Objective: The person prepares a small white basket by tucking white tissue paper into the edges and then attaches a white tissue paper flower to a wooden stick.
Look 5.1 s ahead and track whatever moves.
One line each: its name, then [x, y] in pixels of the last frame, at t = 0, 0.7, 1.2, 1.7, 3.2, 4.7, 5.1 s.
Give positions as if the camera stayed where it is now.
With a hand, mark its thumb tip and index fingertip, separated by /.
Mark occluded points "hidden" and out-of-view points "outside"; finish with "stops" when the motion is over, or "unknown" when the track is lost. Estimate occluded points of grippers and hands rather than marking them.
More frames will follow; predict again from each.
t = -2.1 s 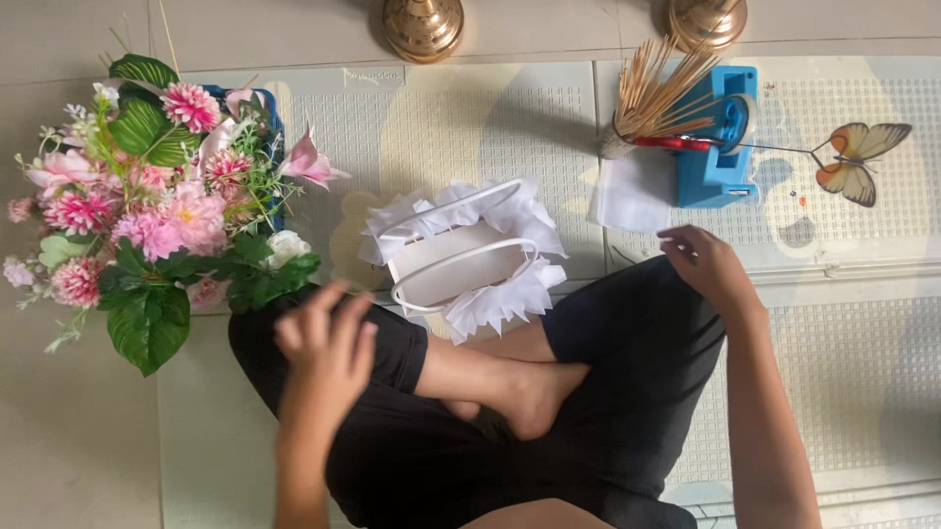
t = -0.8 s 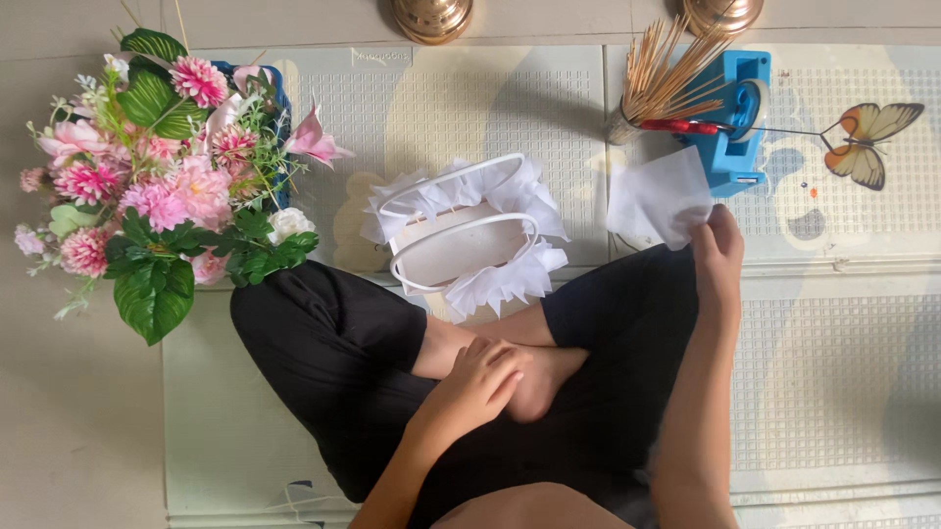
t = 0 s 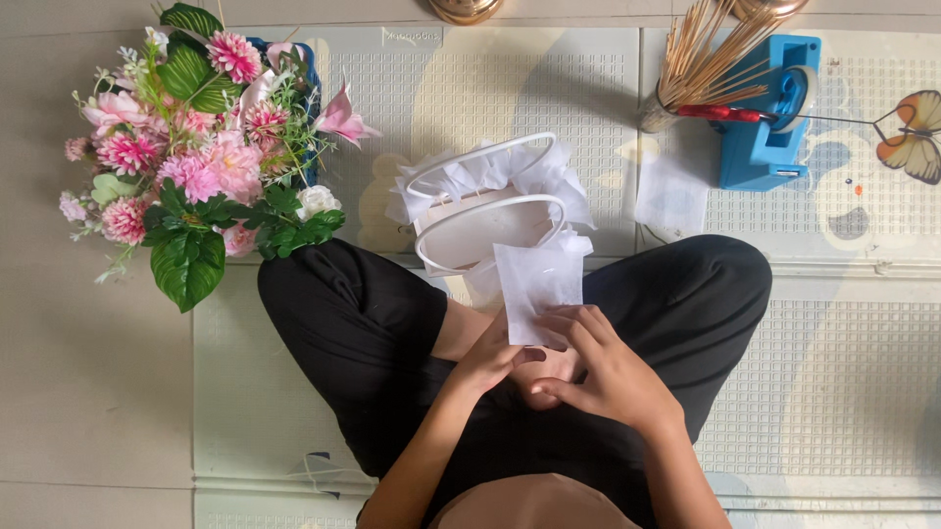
white tissue paper sheet: [538, 294] [547, 324] [537, 271] [575, 306] [547, 291] [543, 267] [558, 279]
left hand: [539, 327]/[546, 305] [515, 327]/[537, 295] [531, 299]/[532, 280] [519, 328]/[563, 307] [477, 314]/[519, 267] [525, 298]/[517, 326] [540, 306]/[528, 267]
right hand: [531, 381]/[544, 336] [591, 323]/[581, 305] [594, 295]/[603, 285] [574, 319]/[588, 289] [588, 327]/[584, 312] [561, 334]/[559, 316] [611, 310]/[616, 286]

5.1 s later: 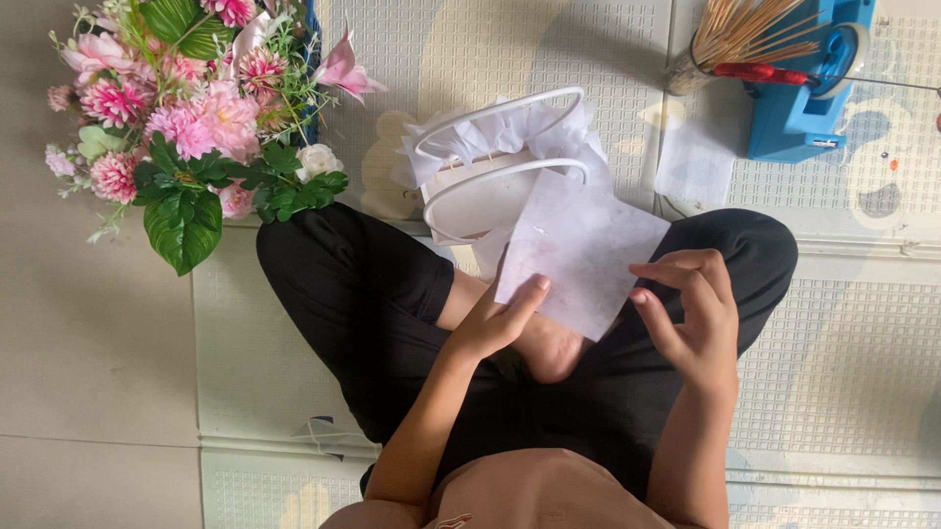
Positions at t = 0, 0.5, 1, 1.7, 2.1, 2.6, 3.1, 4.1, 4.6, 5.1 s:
white tissue paper sheet: [579, 253] [594, 283] [588, 290] [555, 264] [539, 279] [532, 274] [529, 285] [530, 278] [538, 287] [540, 291]
left hand: [556, 280]/[544, 238] [557, 303]/[560, 255] [562, 302]/[562, 253] [561, 282]/[540, 275] [520, 322]/[538, 292] [522, 313]/[538, 281] [486, 306]/[496, 282] [529, 312]/[534, 273] [543, 304]/[553, 265] [547, 319]/[549, 268]
right hand: [634, 288]/[641, 262] [582, 292]/[582, 273] [587, 276]/[592, 236] [562, 291]/[570, 262] [550, 363]/[565, 262] [548, 325]/[542, 264] [553, 308]/[541, 284] [573, 288]/[544, 279] [578, 297]/[547, 289] [581, 298]/[567, 295]

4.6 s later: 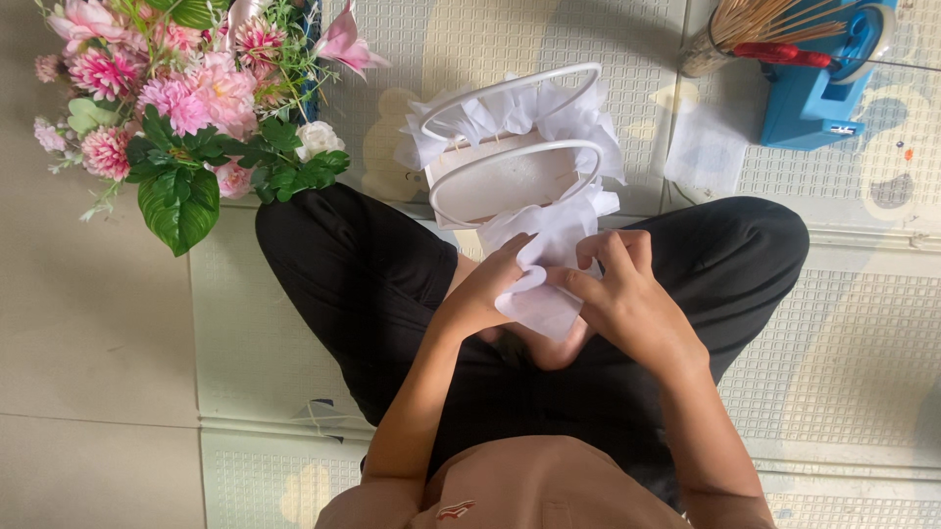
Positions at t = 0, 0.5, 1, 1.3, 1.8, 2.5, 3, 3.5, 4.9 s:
white tissue paper sheet: [544, 275] [546, 279] [533, 254] [538, 243] [525, 247] [554, 276] [562, 272] [559, 261] [558, 289]
left hand: [549, 292]/[560, 253] [553, 308]/[556, 255] [529, 286]/[550, 258] [550, 254]/[559, 236] [543, 243]/[556, 230] [552, 294]/[547, 248] [543, 279]/[555, 274] [540, 267]/[548, 256] [524, 279]/[524, 291]
right hand: [585, 286]/[554, 277] [588, 287]/[574, 284] [611, 269]/[624, 231] [562, 283]/[570, 279] [534, 275]/[548, 275] [564, 294]/[567, 277] [558, 283]/[567, 275] [560, 278]/[573, 268] [569, 284]/[577, 287]

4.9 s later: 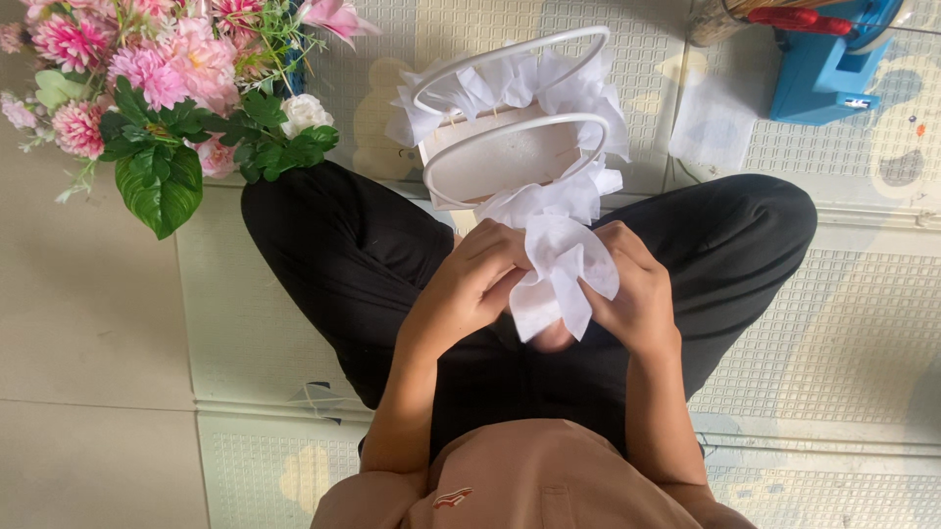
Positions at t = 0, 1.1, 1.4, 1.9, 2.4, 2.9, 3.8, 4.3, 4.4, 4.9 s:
white tissue paper sheet: [560, 273] [550, 254] [558, 263] [564, 248] [569, 262] [562, 263] [555, 265] [568, 261] [567, 258] [556, 268]
left hand: [525, 263]/[525, 276] [545, 346]/[524, 205] [534, 273]/[546, 251] [530, 268]/[532, 265] [516, 265]/[548, 257] [523, 262]/[543, 252] [505, 268]/[539, 253] [505, 237]/[514, 219] [523, 250]/[533, 240] [536, 262]/[544, 249]
right hand: [572, 267]/[580, 271] [568, 253]/[582, 250] [570, 257]/[583, 247] [557, 265]/[577, 235] [556, 277]/[584, 242] [551, 268]/[573, 247] [562, 268]/[563, 253] [552, 259]/[565, 245] [559, 255]/[571, 243] [561, 264]/[570, 250]

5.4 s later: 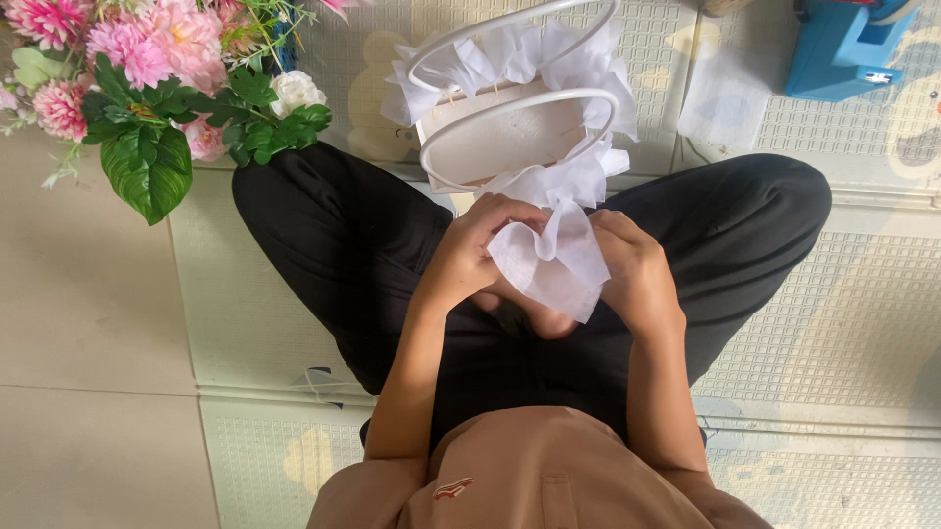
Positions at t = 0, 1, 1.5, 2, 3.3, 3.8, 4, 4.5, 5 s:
white tissue paper sheet: [551, 260] [568, 240] [563, 249] [558, 255] [543, 243] [546, 247] [549, 248] [559, 248] [557, 251]
left hand: [520, 241]/[541, 218] [541, 233]/[538, 237] [532, 237]/[532, 231] [546, 268]/[544, 218] [530, 250]/[532, 207] [535, 244]/[538, 228] [538, 241]/[546, 228] [531, 226]/[546, 229] [538, 246]/[552, 234]
right hand: [575, 258]/[574, 240] [568, 246]/[586, 215] [557, 244]/[569, 238] [583, 241]/[587, 240] [562, 247]/[576, 247] [565, 248]/[577, 242] [572, 243]/[578, 241] [575, 241]/[588, 242] [587, 232]/[585, 221]

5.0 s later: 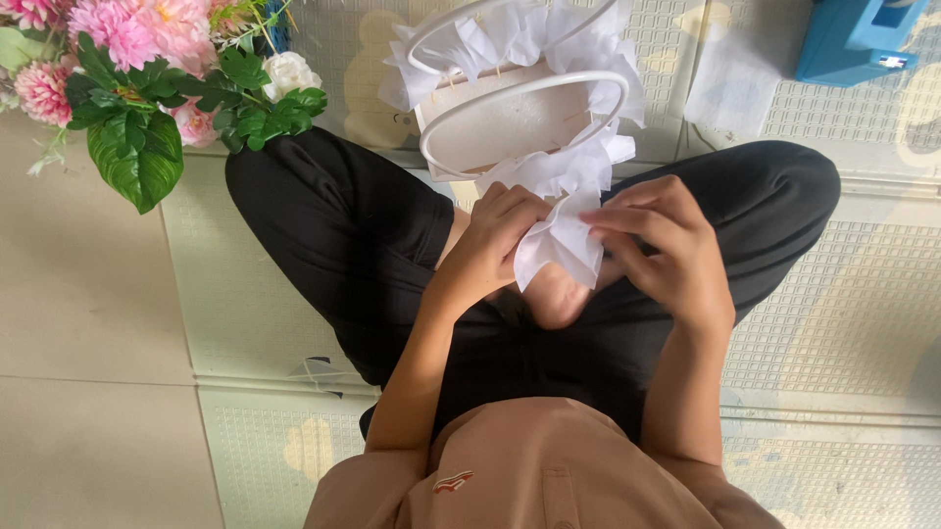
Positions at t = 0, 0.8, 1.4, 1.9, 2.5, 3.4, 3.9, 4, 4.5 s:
white tissue paper sheet: [562, 244] [550, 224] [586, 239] [588, 230] [563, 217] [558, 221] [572, 212] [572, 209] [584, 239]
left hand: [542, 238]/[556, 225] [561, 254]/[561, 197] [569, 242]/[585, 230] [576, 231]/[586, 231] [546, 218]/[571, 207] [548, 236]/[536, 242] [564, 228]/[559, 238] [561, 221]/[563, 232] [553, 237]/[576, 227]
right hand: [593, 224]/[592, 213] [623, 232]/[617, 212] [591, 226]/[602, 222] [595, 228]/[608, 226] [572, 276]/[548, 303] [632, 252]/[637, 230] [584, 235]/[589, 228] [582, 230]/[583, 222] [580, 239]/[591, 210]

